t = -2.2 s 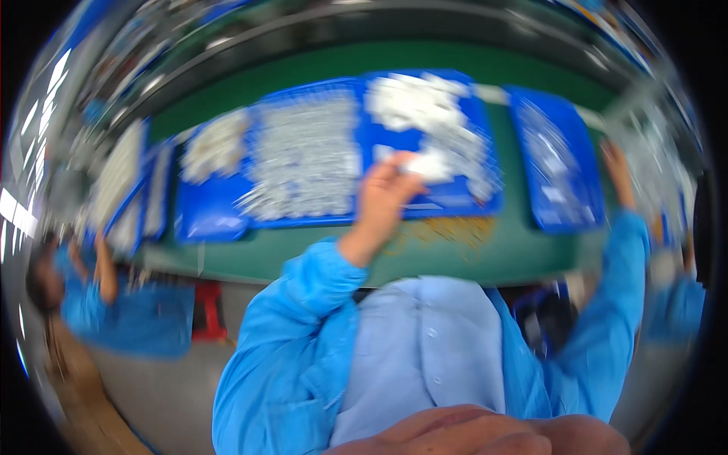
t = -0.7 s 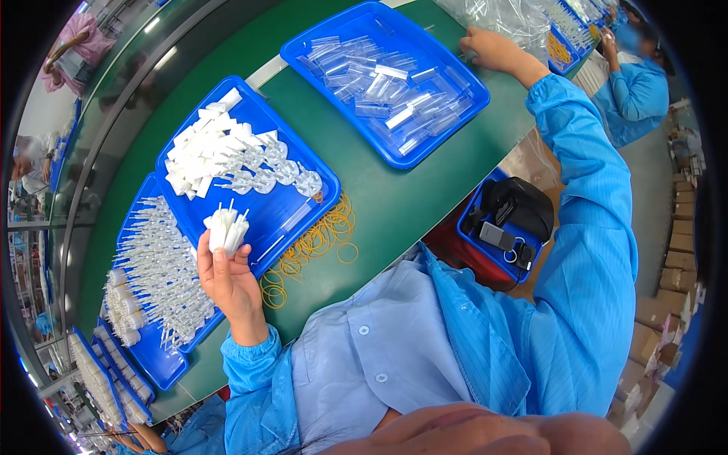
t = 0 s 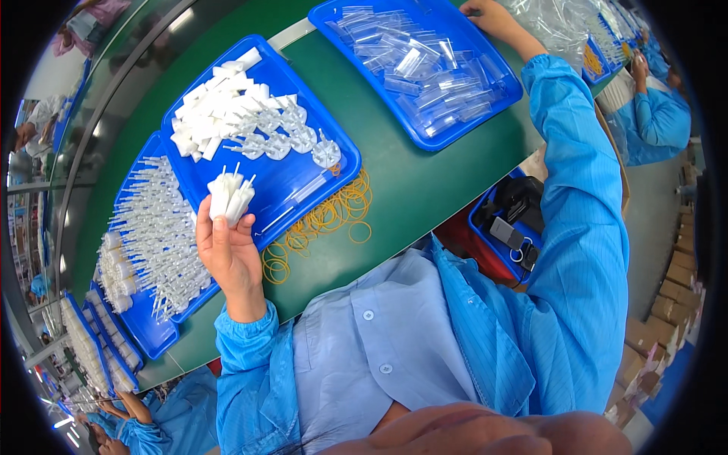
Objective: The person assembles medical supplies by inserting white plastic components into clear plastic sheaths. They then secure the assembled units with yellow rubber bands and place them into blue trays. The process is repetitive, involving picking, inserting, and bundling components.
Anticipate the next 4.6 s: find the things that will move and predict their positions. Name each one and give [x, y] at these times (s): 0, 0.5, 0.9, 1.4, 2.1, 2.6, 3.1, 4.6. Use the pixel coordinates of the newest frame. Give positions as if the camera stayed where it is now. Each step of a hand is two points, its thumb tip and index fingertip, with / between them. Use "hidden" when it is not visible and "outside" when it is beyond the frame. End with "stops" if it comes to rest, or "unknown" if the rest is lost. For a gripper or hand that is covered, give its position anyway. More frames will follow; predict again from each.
white plastic pronged assembly: [230, 197] [233, 185] [243, 170] [250, 181] [254, 179] [262, 175] [264, 175] [257, 176]
clear plastic sheath: hidden [360, 81] [300, 103] [304, 120] [311, 126] [303, 138] [305, 140] [298, 146]
left hand: [217, 218]/[210, 192] [220, 205]/[209, 181] [232, 194]/[217, 168] [242, 205]/[223, 177] [249, 201]/[230, 175] [264, 201]/[238, 174] [265, 200]/[239, 175] [267, 198]/[250, 177]
right hand: [471, 21]/[463, 9] [390, 75]/[363, 65] [327, 81]/[301, 74] [328, 117]/[310, 103] [332, 115]/[311, 91] [323, 133]/[309, 113] [323, 135]/[307, 116] [318, 142]/[302, 123]

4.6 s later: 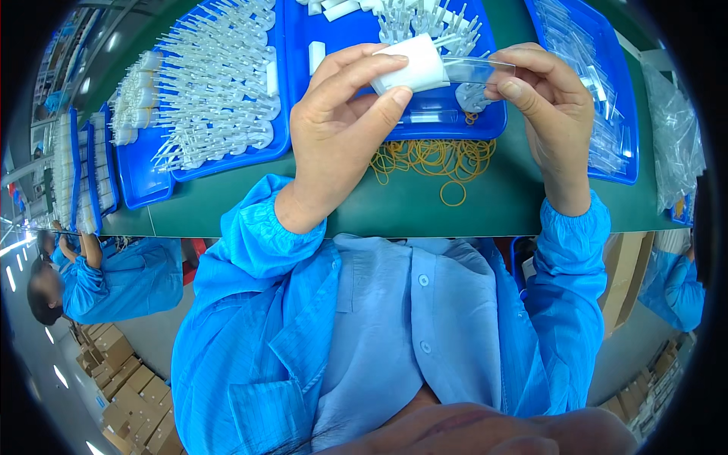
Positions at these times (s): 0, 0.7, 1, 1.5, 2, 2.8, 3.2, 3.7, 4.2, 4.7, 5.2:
white plastic pronged assembly: [409, 65] [400, 70] [408, 76] [424, 87] [425, 85] [434, 94] [437, 99] [430, 90] [433, 95] [430, 91] [406, 86]
clear plastic sheath: [478, 71] [462, 81] [466, 83] [458, 69] [467, 67] [462, 59] [469, 69] [449, 55] [446, 70] [438, 86] hidden
left hand: [403, 96]/[400, 59] [410, 100]/[409, 79] [416, 106]/[412, 84] [419, 96]/[407, 93] [416, 98]/[407, 89] [422, 108]/[410, 101] [428, 111]/[408, 108] [426, 109]/[406, 104] [405, 97]/[418, 100] [397, 94]/[412, 94] [398, 97]/[395, 80]
right hand: [503, 84]/[498, 54] [492, 96]/[489, 75] [495, 87]/[495, 54] [492, 68]/[484, 48] [501, 60]/[492, 33] [493, 60]/[491, 43] [499, 61]/[493, 43] [432, 119]/[461, 24] [434, 122]/[454, 24] [434, 115]/[456, 50] [442, 97]/[460, 51]

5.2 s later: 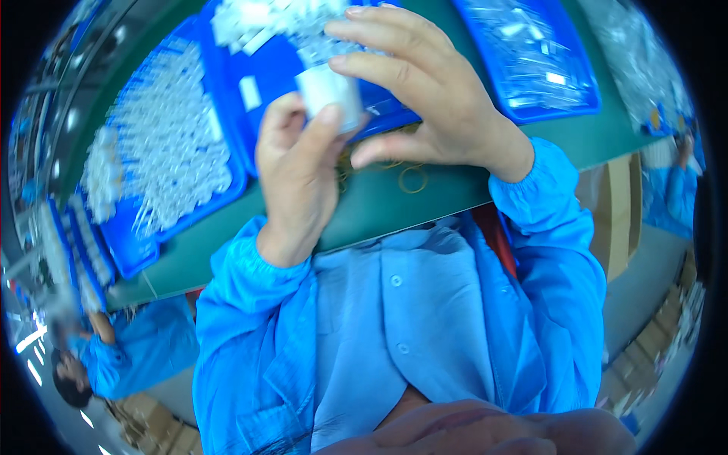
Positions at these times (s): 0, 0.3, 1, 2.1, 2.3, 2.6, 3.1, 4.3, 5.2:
white plastic pronged assembly: [330, 94] [316, 84] [331, 81] [330, 82] [331, 84] [335, 85] [337, 95] [338, 98] [348, 96]
clear plastic sheath: hidden hidden [406, 28] [414, 43] [408, 49] [403, 56] [392, 68] [383, 63] [386, 58]
left hand: [324, 107]/[320, 92] [317, 106]/[292, 86] [337, 113]/[305, 79] [342, 110]/[310, 79] [345, 110]/[313, 80] [348, 113]/[316, 81] [346, 108]/[328, 79] [347, 109]/[321, 96] [343, 109]/[326, 98]
right hand: [364, 93]/[363, 44] [525, 5]/outside [440, 21]/[417, 3] [445, 44]/[424, 11] [438, 46]/[420, 16] [433, 55]/[414, 27] [421, 66]/[401, 38] [415, 52]/[401, 33] [414, 36]/[404, 18]

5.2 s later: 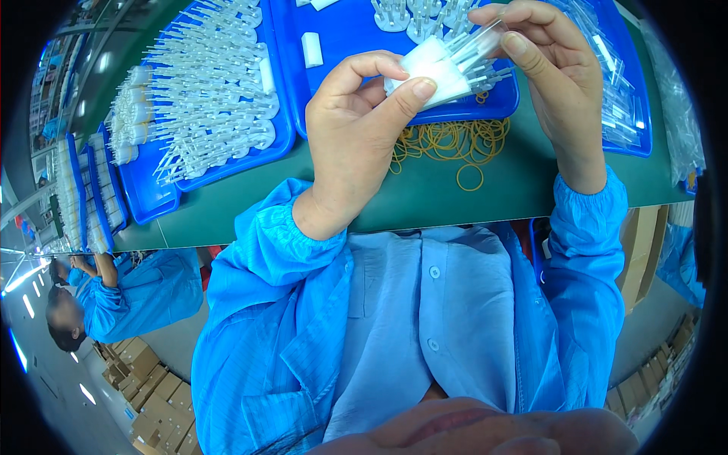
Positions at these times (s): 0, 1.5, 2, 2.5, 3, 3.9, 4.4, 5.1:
white plastic pronged assembly: [431, 75] [425, 72] [430, 73] [430, 72] [396, 56] [417, 57] stops
clear plastic sheath: [475, 47] [438, 26] [441, 53] [440, 67] hidden hidden hidden hidden
clear plastic sheath: hidden hidden hidden hidden hidden [490, 22] [513, 33] [498, 42]
left hand: [423, 87]/[405, 72] [427, 97]/[410, 90] [375, 77]/[409, 72] [396, 77]/[414, 73] [402, 80]/[358, 52] [420, 90]/[381, 59] [417, 94]/[397, 53] [419, 89]/[401, 50]
right hand: [510, 33]/[501, 11] [431, 98]/outside [437, 97]/[457, 12] [434, 98]/[450, 49] [604, 54]/[596, 35] [531, 20]/outside [549, 32]/[531, 8] [535, 38]/[507, 13]

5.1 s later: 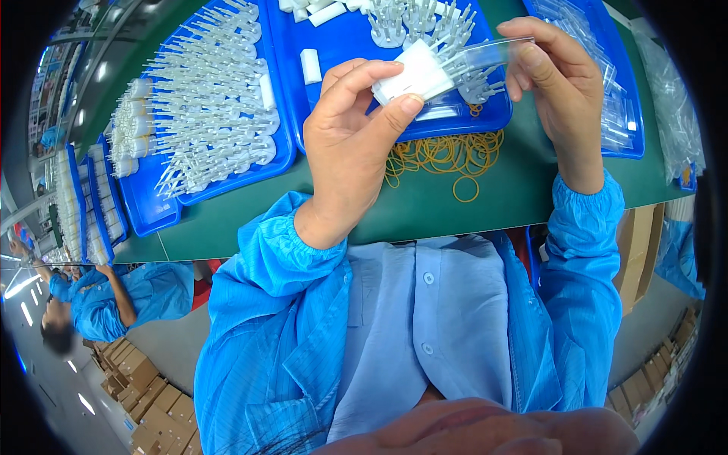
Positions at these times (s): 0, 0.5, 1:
clear plastic sheath: [491, 57] [482, 69] [476, 69]
left hand: [416, 106]/[399, 68] [427, 113]/[413, 72] [425, 107]/[410, 70]
right hand: [527, 52]/[500, 28] [509, 61]/[485, 43] [504, 72]/[486, 47]

